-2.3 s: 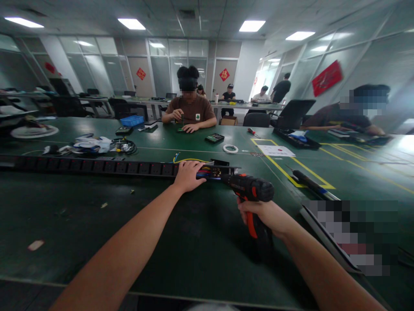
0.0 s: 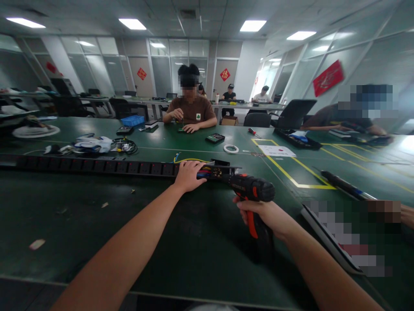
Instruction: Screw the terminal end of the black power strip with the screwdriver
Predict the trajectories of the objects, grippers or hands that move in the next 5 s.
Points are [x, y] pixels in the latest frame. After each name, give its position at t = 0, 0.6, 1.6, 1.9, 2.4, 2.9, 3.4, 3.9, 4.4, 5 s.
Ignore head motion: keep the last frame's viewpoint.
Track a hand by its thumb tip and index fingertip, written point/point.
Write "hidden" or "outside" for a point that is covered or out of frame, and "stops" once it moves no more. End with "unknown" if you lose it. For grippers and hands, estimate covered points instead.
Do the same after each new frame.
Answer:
right hand: [237, 203]/[234, 202] [237, 205]/[236, 204] [238, 206]/[240, 209] [239, 206]/[242, 210] [238, 206]/[241, 208] [237, 205]/[240, 208] [238, 206]/[241, 209] [238, 206]/[240, 208] [239, 206]/[240, 208] [240, 208]/[243, 210]

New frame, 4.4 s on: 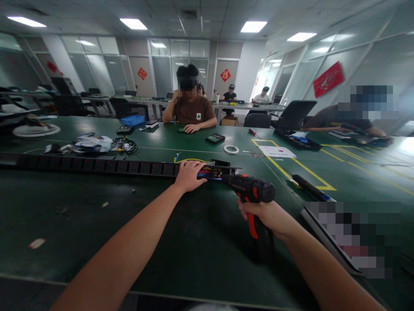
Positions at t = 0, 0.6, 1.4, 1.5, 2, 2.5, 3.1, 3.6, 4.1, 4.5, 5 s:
right hand: [239, 207]/[240, 209] [240, 208]/[243, 211] [240, 207]/[241, 210] [240, 208]/[240, 208] [241, 209]/[240, 208] [240, 207]/[240, 207] [240, 208]/[239, 205] [240, 208]/[241, 208] [240, 208]/[240, 207] [238, 205]/[235, 200] [239, 205]/[238, 206]

